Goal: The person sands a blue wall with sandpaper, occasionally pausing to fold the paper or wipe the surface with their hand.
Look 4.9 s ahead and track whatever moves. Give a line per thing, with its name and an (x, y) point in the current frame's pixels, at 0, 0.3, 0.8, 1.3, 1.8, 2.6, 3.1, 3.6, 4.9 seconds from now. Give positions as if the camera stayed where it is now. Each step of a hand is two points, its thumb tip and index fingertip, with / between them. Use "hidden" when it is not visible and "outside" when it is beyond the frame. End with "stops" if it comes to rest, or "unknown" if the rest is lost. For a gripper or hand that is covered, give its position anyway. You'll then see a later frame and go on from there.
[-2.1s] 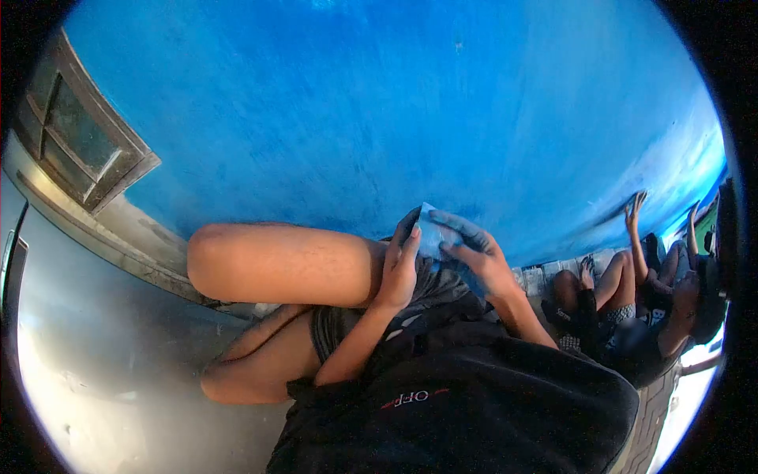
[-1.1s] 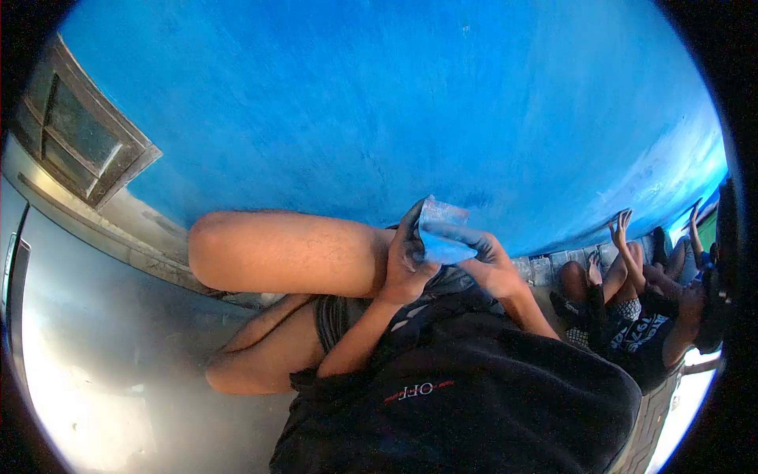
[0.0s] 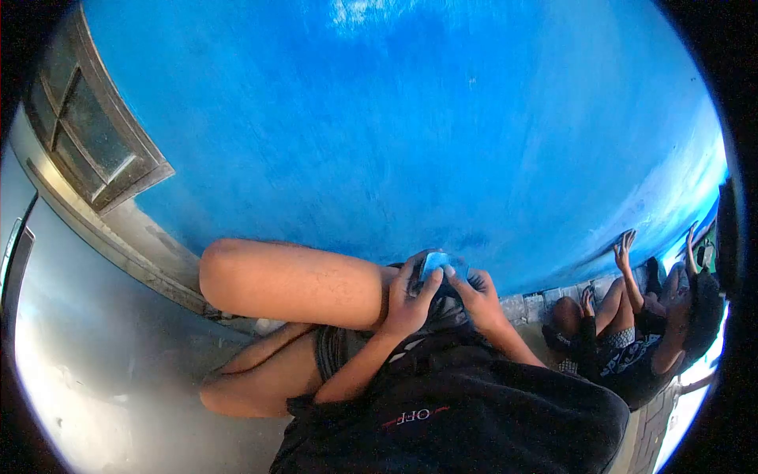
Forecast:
blue-stained sandpaper piece: (441, 264) (437, 269) (442, 274) (442, 274) (451, 267) (461, 250) (457, 256) (445, 265) (487, 193)
left hand: (438, 272)/(434, 252) (432, 266)/(431, 247) (435, 268)/(434, 250) (437, 269)/(430, 250) (446, 276)/(439, 264) (447, 273)/(453, 269) (434, 264)/(443, 265) (421, 259)/(427, 262) (434, 272)/(435, 251)
right hand: (446, 272)/(442, 282) (436, 286)/(430, 263) (437, 300)/(430, 263) (443, 289)/(437, 266) (454, 290)/(452, 245) (456, 269)/(474, 224) (449, 281)/(472, 224) (439, 281)/(461, 232) (482, 216)/(480, 187)

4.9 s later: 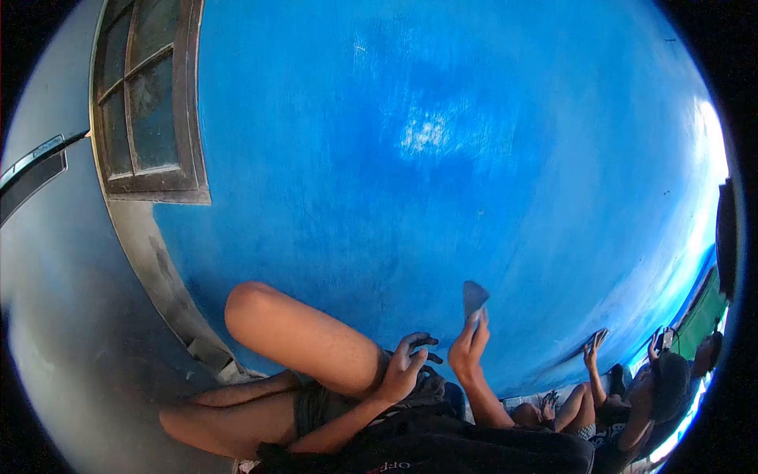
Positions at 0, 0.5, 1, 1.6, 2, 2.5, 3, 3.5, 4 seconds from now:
blue-stained sandpaper piece: (475, 297) (504, 266) (522, 153) (501, 131) (588, 109) (510, 104) (522, 92) stops
left hand: (426, 351)/(427, 338) (427, 350)/(434, 343) (430, 353)/(436, 349) (435, 362)/(439, 358) (436, 358)/(438, 353) (441, 365)/(443, 363) (455, 387)/(456, 356) (453, 392)/(455, 358) (455, 393)/(457, 360)
right hand: (469, 314)/(471, 294) (506, 276)/(514, 257) (520, 148)/(529, 126) (490, 144)/(493, 117) (583, 101)/(602, 84) (507, 122)/(506, 90) (513, 102)/(518, 77) (509, 93)/(517, 72) (508, 92)/(515, 71)

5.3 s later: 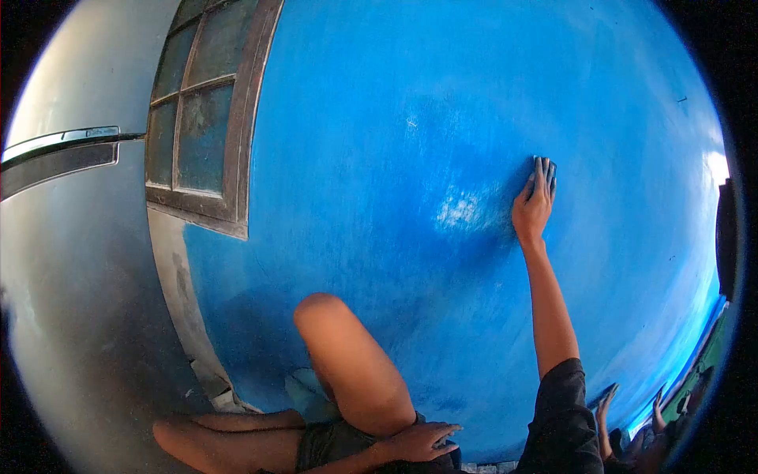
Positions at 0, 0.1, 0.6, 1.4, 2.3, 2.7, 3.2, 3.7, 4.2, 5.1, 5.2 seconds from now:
blue-stained sandpaper piece: (541, 173) (541, 173) hidden hidden (556, 154) (516, 168) (511, 170) (527, 152) (567, 114) (520, 173) (519, 173)

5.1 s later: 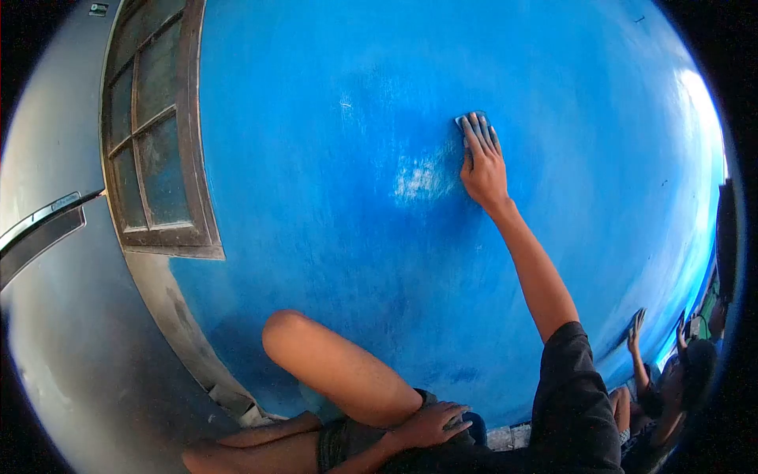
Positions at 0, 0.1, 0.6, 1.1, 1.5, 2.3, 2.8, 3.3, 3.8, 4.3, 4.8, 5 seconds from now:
blue-stained sandpaper piece: (473, 126) (471, 125) (471, 128) (474, 127) (448, 134) (473, 139) (462, 160) (463, 172) stops
right hand: (471, 146)/(466, 118) (471, 146)/(466, 117) (473, 147)/(465, 118) (472, 152)/(462, 121) (447, 172)/(426, 141) (476, 167)/(456, 137) (468, 183)/(457, 151) (465, 196)/(455, 166) stops

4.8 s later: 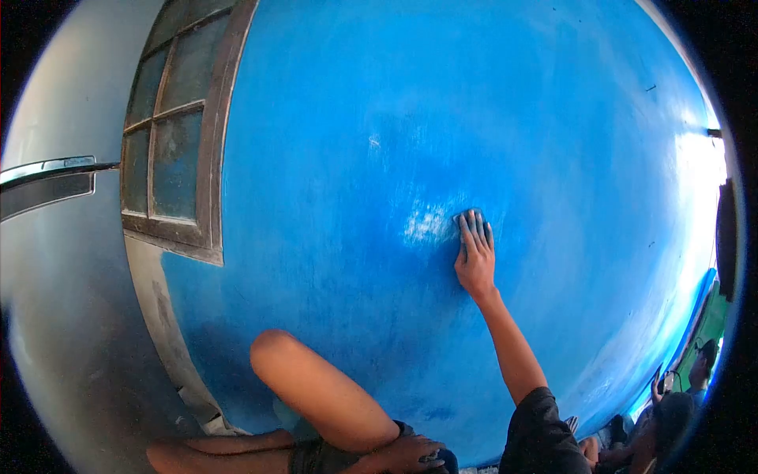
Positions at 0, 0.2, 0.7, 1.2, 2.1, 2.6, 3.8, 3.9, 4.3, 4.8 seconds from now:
blue-stained sandpaper piece: (470, 224) (470, 222) (471, 225) (470, 223) (469, 224) (469, 224) (460, 201) (440, 227) (447, 175) (418, 179)

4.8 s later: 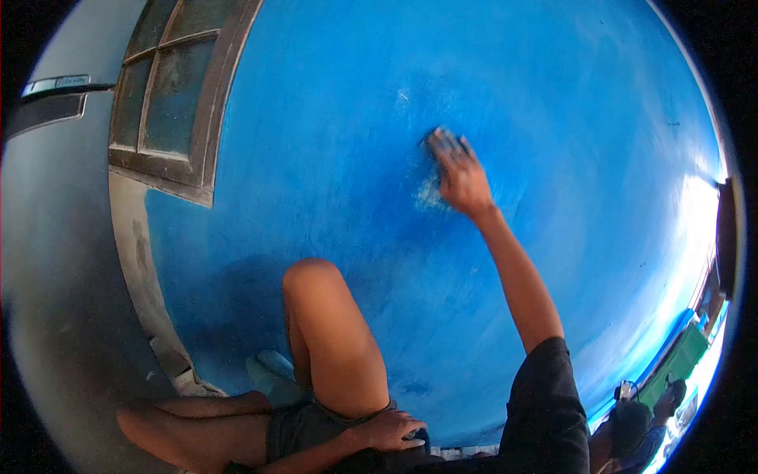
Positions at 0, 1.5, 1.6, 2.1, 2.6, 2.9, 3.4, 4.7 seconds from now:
blue-stained sandpaper piece: (443, 143) (517, 117) (510, 122) (487, 132) (497, 261) (516, 207) (465, 183) (523, 173)
right hand: (447, 168)/(431, 137) (511, 128)/(514, 107) (501, 131)/(505, 110) (485, 158)/(478, 123) (493, 273)/(498, 247) (511, 229)/(517, 196) (469, 210)/(458, 175) (521, 175)/(522, 150)

